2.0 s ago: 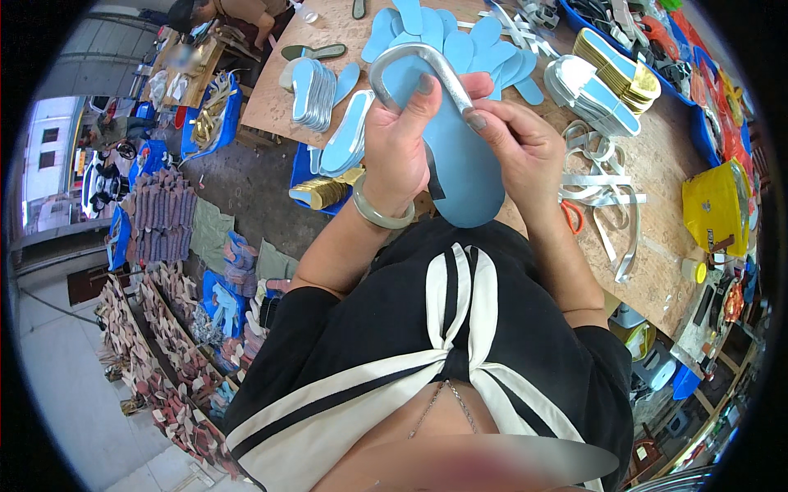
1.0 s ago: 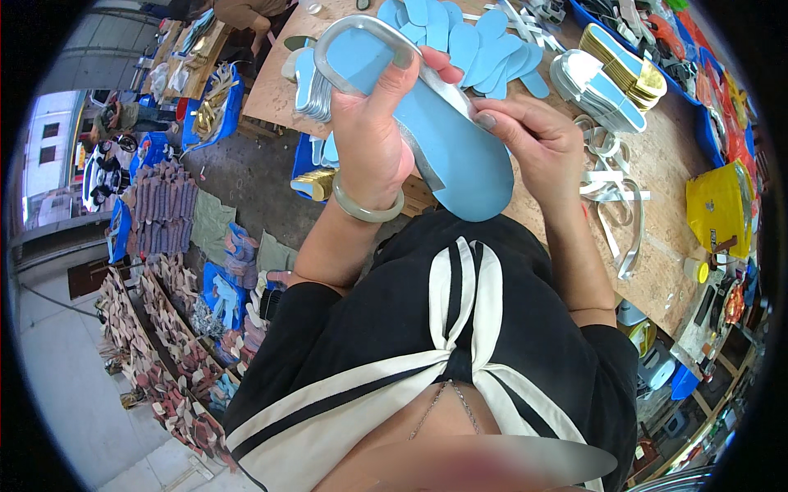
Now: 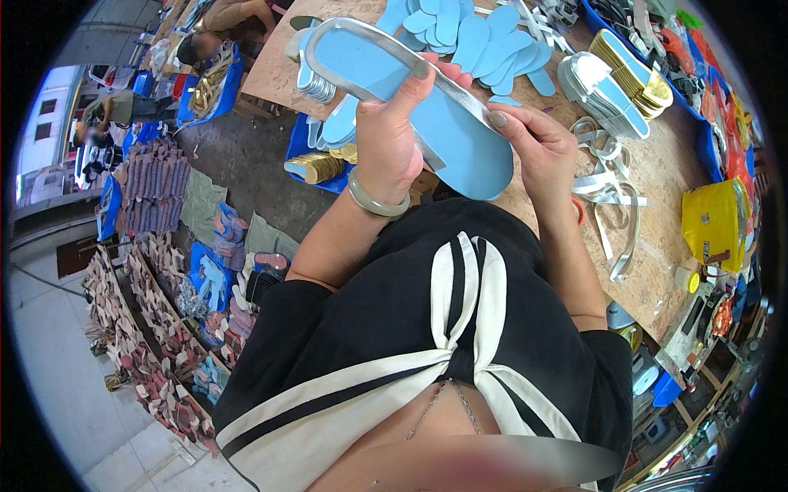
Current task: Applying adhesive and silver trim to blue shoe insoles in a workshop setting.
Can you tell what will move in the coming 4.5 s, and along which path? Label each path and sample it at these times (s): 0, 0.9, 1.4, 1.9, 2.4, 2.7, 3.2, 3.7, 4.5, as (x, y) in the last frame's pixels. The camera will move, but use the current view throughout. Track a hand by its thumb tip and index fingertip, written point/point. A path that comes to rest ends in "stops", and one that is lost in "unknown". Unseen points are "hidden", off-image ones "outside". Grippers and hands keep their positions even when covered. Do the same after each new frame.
light blue insole with silver trim: (419, 108) (427, 79) (459, 81) (524, 162) (503, 108) (486, 106) (450, 116) (452, 122) (459, 134)
long silver trim strip: (492, 119) (470, 117) (502, 140) (544, 168) (581, 91) (562, 112) (572, 110) (572, 120) (562, 114)
orange-handled scissors: (577, 210) (577, 210) (577, 210) (577, 210) (577, 210) (573, 207) (565, 202) (559, 205) (532, 179)
left hand: (425, 68)/(434, 59) (439, 71)/(437, 46) (470, 122)/(476, 107) (469, 150)/(485, 146) (469, 121)/(478, 111) (470, 125)/(472, 116) (464, 120)/(480, 123) (472, 132)/(480, 127) (475, 140)/(478, 131)
right hand: (497, 118)/(491, 107) (475, 111)/(471, 102) (503, 105)/(490, 94) (526, 152)/(518, 135) (641, 106)/(644, 83) (569, 194)/(572, 178) (555, 220)/(562, 200) (555, 222)/(570, 197) (510, 190)/(507, 179)

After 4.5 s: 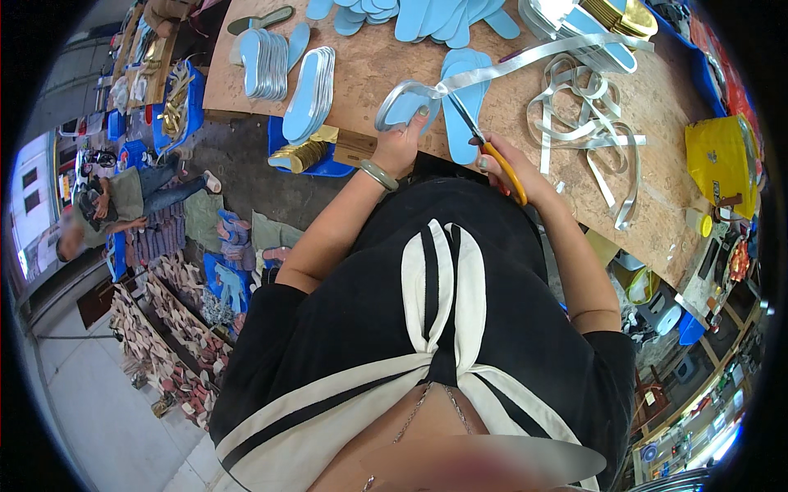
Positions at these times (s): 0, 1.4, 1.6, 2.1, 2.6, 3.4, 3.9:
light blue insole with silver trim: (408, 108) (400, 59) (401, 57) (426, 65) (410, 54) (432, 99) (450, 106)
orange-handled scissors: (489, 150) (536, 126) stops
left hand: (426, 111)/(429, 99) (403, 50)/(421, 39) (333, 15)/(377, 3) outside/(408, 18) (380, 8)/(398, 10) (377, 25)/(426, 30) (415, 98)/(442, 111)
right hand: (475, 159)/(474, 144) (437, 59)/(425, 69) (427, 68)/(427, 81) outside (409, 93)/(403, 68) (445, 15)/(416, 33) (487, 29)/(436, 25)

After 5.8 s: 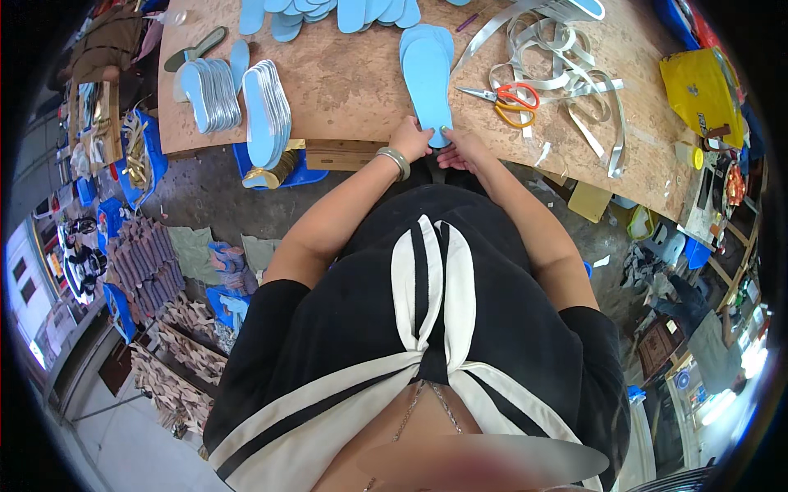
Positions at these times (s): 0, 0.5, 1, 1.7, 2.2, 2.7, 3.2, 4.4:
long silver trim strip: (486, 33) (486, 33) (486, 33) (486, 33) (486, 33) (457, 61) (452, 67) (498, 65)
light blue insole: (427, 89) (421, 85) (421, 83) (416, 88) (400, 99) (380, 88) (334, 118) (404, 147)
light blue insole: hidden hidden hidden hidden (382, 53) (405, 99) (373, 87) (373, 87)
left hand: (434, 130)/(420, 125) (413, 129)/(398, 119) (426, 131)/(401, 117) (427, 130)/(401, 118) (397, 93)/(390, 73) (374, 70)/(380, 69) (317, 112)/(330, 98) (399, 48)/(412, 12)
right hand: (442, 130)/(442, 151) (420, 135)/(422, 150) (425, 48)/(429, 31) (423, 59)/(419, 45) (395, 59)/(385, 57) (442, 63)/(439, 62) (445, 94)/(435, 87) (510, 46)/(502, 34)

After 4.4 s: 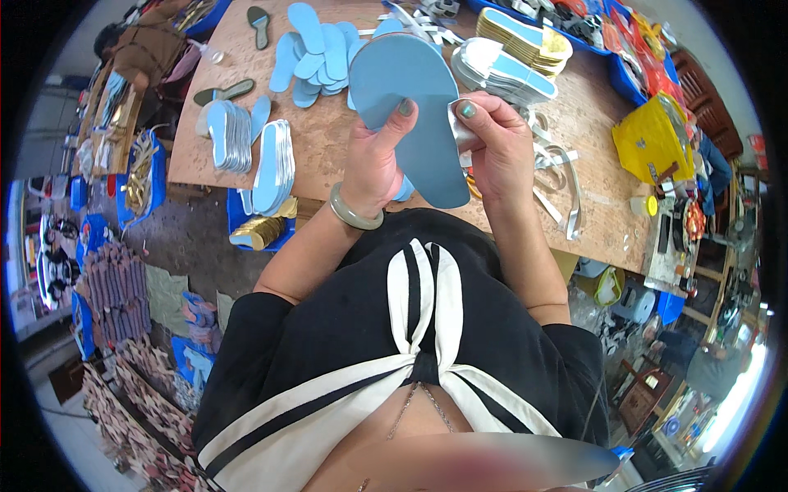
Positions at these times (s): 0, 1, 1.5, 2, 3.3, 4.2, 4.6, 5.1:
long silver trim strip: (462, 127) (507, 143) (502, 164) (517, 155) (412, 124) (391, 139) (415, 116) (383, 135)
light blue insole: (412, 117) (464, 120) (453, 115) (494, 134) (347, 102) (320, 92) (332, 107) (369, 148)
left hand: (404, 104)/(413, 86) (467, 103)/(510, 98) (445, 98)/(499, 99) (497, 123)/(514, 117) (412, 116)/(406, 95) (361, 146)/(362, 137) (267, 138)/(187, 129) (361, 168)/(350, 162)
right hand: (464, 106)/(461, 100) (524, 154)/(526, 137) (505, 164)/(492, 154) (517, 146)/(510, 154) (425, 137)/(423, 129) (390, 168)/(392, 169) (408, 128)/(412, 121) (372, 141)/(365, 135)

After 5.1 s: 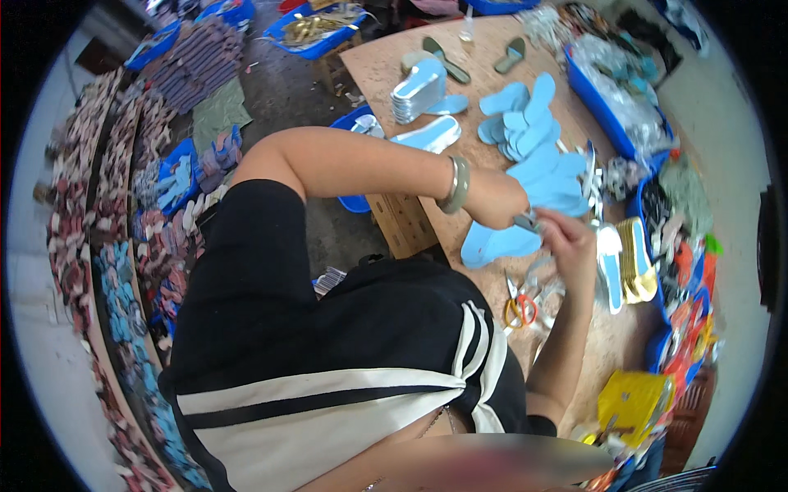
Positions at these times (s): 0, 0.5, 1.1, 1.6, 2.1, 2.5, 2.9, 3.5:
long silver trim strip: (534, 224) (594, 254) (573, 242) (556, 241) (556, 247) (558, 255) (547, 249) (545, 265)
light blue insole: (523, 221) (529, 241) (550, 237) (537, 237) (538, 228) (535, 219) (534, 221) (537, 210)
left hand: (507, 225)/(503, 213) (560, 254)/(565, 248) (578, 196)/(591, 203) (572, 214)/(572, 207) (567, 228)/(572, 220) (565, 212)/(569, 213) (564, 230)/(562, 228) (548, 237)/(560, 238)
right hand: (541, 223)/(538, 214) (606, 238)/(614, 233) (581, 246)/(585, 235) (559, 246)/(562, 235) (553, 250)/(555, 246) (561, 263)/(562, 252) (546, 256)/(544, 255) (550, 254)/(545, 242)

